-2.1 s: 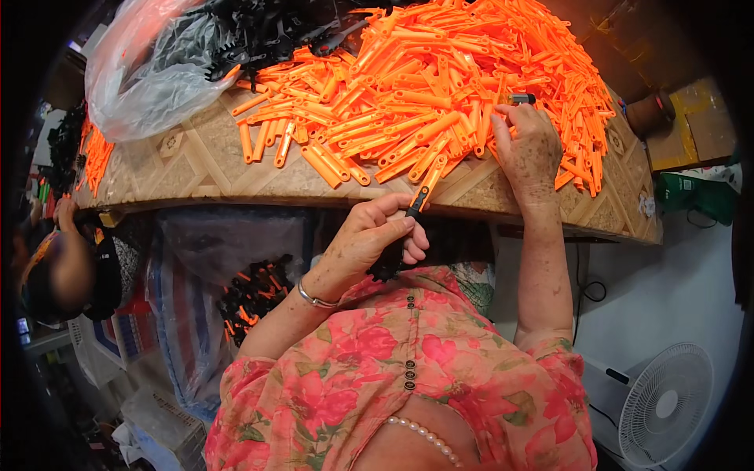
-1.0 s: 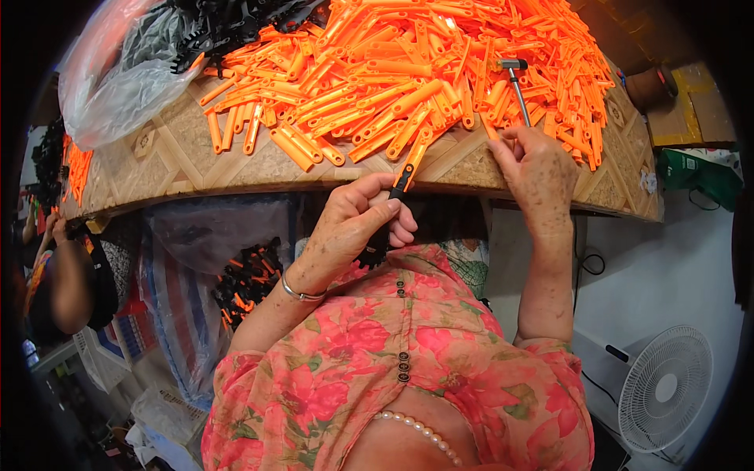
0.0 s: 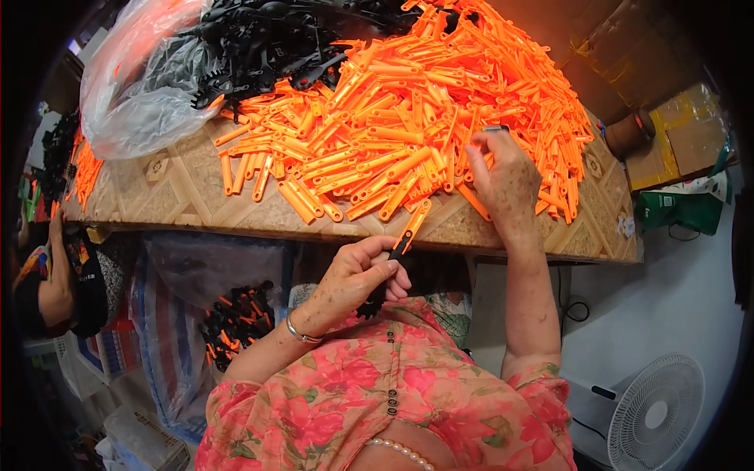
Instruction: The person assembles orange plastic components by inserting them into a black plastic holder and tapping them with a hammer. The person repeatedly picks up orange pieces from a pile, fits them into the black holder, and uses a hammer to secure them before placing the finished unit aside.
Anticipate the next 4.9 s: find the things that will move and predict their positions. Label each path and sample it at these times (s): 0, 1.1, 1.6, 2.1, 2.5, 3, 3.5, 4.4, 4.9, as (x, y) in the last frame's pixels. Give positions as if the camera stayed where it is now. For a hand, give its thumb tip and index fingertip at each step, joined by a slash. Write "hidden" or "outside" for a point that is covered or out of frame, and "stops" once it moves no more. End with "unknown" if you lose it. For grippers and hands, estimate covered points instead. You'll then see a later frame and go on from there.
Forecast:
black pasta server with orange handle: (395, 254) (388, 256) (384, 258) (379, 260) (394, 266) (396, 265) (384, 251) (384, 245) (418, 202)
orange plastic handle half: (474, 203) (474, 203) (474, 203) (474, 203) (474, 203) (451, 211) (440, 207) (414, 200) (414, 200)
orange plastic handle half: hidden hidden hidden hidden hidden hidden hidden (456, 71) (488, 207)
right hand: (472, 149)/(479, 141) (488, 118)/(491, 110) (423, 101)/(443, 84) (451, 128)/(448, 115) (485, 220)/(472, 206) (461, 220)/(463, 205) (441, 175)/(441, 165) (462, 65)/(457, 66) (484, 207)/(493, 197)

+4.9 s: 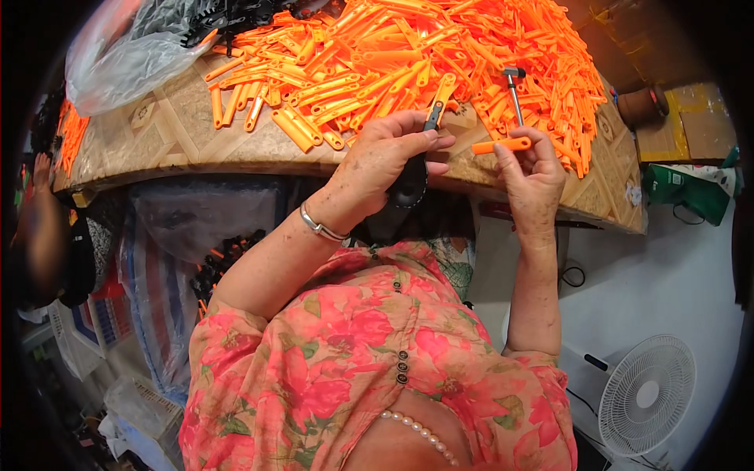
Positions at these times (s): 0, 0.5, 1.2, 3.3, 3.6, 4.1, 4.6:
black pasta server with orange handle: (428, 132) (408, 193) (421, 223) (408, 237) (426, 220) (421, 195) (424, 185)
small hammer with black grip: (520, 118) (520, 118) (520, 118) (520, 118) (520, 118) (520, 120) (500, 193)
orange plastic handle half: (502, 146) (485, 160) (462, 208) (441, 229) (454, 201) (444, 161) (439, 150)
left hand: (436, 130)/(447, 126) (414, 194)/(426, 190) (434, 223)/(440, 228) (419, 247)/(434, 242) (432, 219)/(452, 215) (426, 203)/(440, 191) (430, 193)/(442, 187)
right hand: (497, 145)/(507, 136) (489, 170)/(482, 150) (456, 221)/(448, 201) (451, 229)/(445, 216) (467, 194)/(460, 179) (510, 148)/(523, 133) (508, 215)/(505, 174)

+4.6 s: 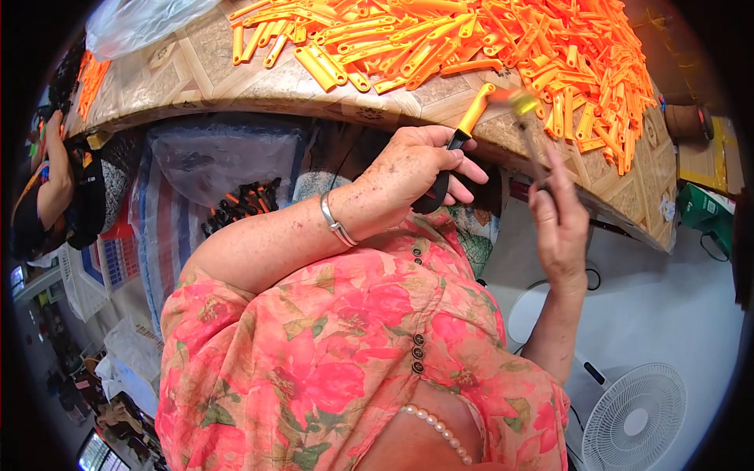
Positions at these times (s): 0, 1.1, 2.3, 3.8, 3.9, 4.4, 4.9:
black pasta server with orange handle: (455, 144) (456, 141) (208, 208) hidden hidden hidden hidden
small hammer with black grip: (536, 167) (540, 169) (594, 112) (584, 87) stops
black pasta server head: hidden hidden hidden outside (412, 10) (464, 113) (457, 119)
orange plastic handle half: (476, 108) (475, 103) (180, 203) hidden hidden hidden hidden
left hand: (460, 152)/(474, 149) (461, 148)/(475, 149) (202, 197)/(197, 194) outside outside/(419, 6) (448, 109)/(476, 119) (455, 121)/(472, 120)
right hand: (541, 193)/(545, 148) (535, 203)/(543, 159) (585, 142)/(601, 108) (569, 120)/(575, 101) (561, 116)/(573, 108) (561, 120)/(568, 125) (575, 130)/(577, 123)

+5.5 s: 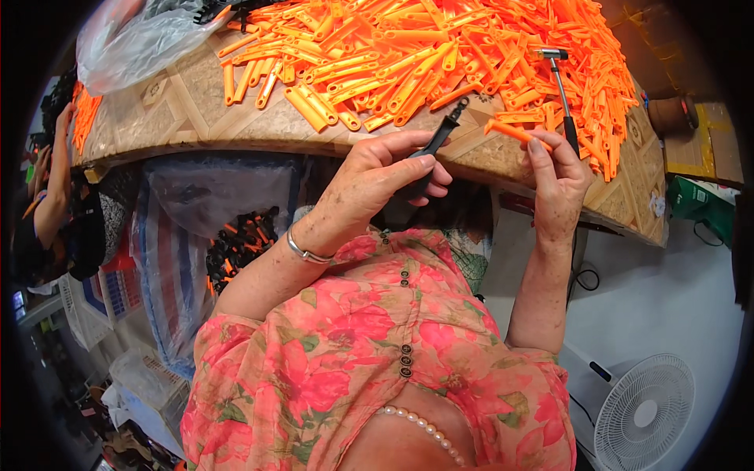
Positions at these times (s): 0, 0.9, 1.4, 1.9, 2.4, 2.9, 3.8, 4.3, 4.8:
black pasta server head: (425, 155) (422, 189) (434, 195) (425, 149) (413, 147) (409, 150) (412, 147) (408, 159) (406, 145)
orange plastic handle half: (516, 133) (485, 186) (495, 175) (520, 176) (486, 191) (475, 202) (475, 204) (475, 210) (471, 198)
left hand: (430, 157)/(443, 144) (441, 195)/(438, 200) (447, 202)/(446, 178) (455, 163)/(470, 158) (439, 160)/(456, 160) (440, 170)/(453, 167) (449, 183)/(462, 172) (454, 208)/(461, 188) (446, 181)/(456, 171)
right hand: (530, 139)/(525, 135) (488, 188)/(493, 181) (468, 177)/(479, 173) (491, 166)/(500, 169) (478, 184)/(484, 168) (461, 193)/(476, 181) (458, 190)/(471, 180) (456, 198)/(465, 198) (454, 190)/(459, 190)

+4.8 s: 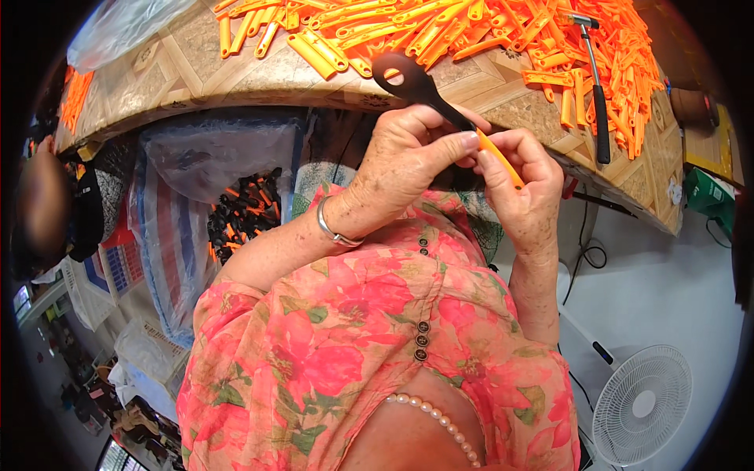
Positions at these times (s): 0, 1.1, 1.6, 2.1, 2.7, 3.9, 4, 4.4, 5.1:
small hammer with black grip: (595, 77) (595, 77) (595, 77) (595, 77) (596, 76) (527, 158) (544, 165) (531, 172) (551, 152)
black pasta server head: (429, 97) (445, 105) (435, 195) (456, 165) (446, 160) (454, 152) stops
orange plastic handle half: (500, 159) (503, 155) (510, 158) (494, 150) (486, 102) (483, 89) stops
left hand: (473, 138)/(484, 128) (457, 136)/(476, 129) (472, 172)/(494, 181) (454, 185)/(475, 143) (458, 144)/(479, 135) (466, 135)/(480, 134) stops
right hand: (480, 150)/(485, 150) (492, 155)/(493, 154) (495, 158)/(493, 137) (502, 148)/(503, 140) (594, 108)/(599, 80) (543, 191)/(535, 148) (546, 202)/(545, 157) (537, 200)/(535, 155) (552, 182)/(556, 141)

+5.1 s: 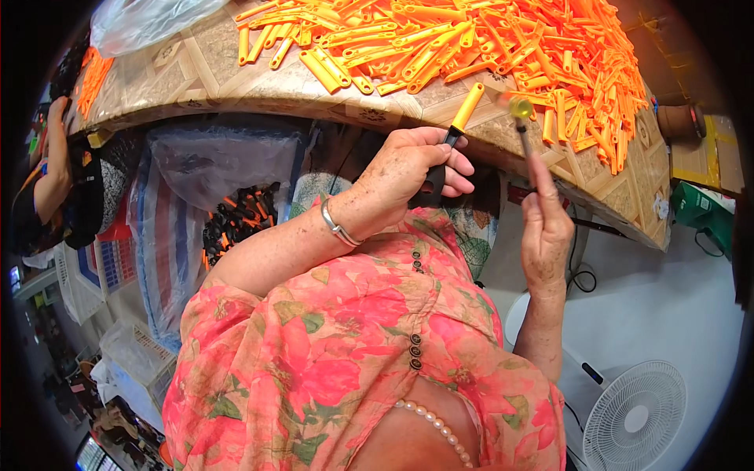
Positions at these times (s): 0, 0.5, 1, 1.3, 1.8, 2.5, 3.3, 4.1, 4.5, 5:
small hammer with black grip: (530, 162) (527, 106) (530, 114) stops
black pasta server head: (441, 162) (443, 155) (441, 170) (434, 160) (438, 162) (447, 175) (428, 188) (434, 196) (433, 199) hidden
orange plastic handle half: (468, 106) (488, 88) (497, 118) (472, 100) (472, 98) (478, 109) (477, 164) hidden hidden hidden
orange plastic handle half: hidden hidden hidden hidden (584, 107) (480, 153) (505, 160) (482, 189) (475, 197) (474, 204)
left hand: (449, 147)/(465, 148) (457, 128)/(484, 131) (462, 162)/(465, 136) (449, 145)/(451, 127) (455, 144)/(458, 129) (471, 164)/(475, 149) (453, 184)/(460, 183) (450, 204)/(452, 197) (450, 207)/(451, 195) (446, 207)/(441, 199)
right hand: (532, 193)/(535, 153) (539, 134)/(536, 106) (571, 118)/(579, 96) (580, 100)/(592, 85) (602, 116)/(599, 108) (485, 148)/(489, 130) (507, 173)/(504, 149) (481, 199)/(476, 178) (478, 206)/(471, 185) (466, 211)/(471, 199)

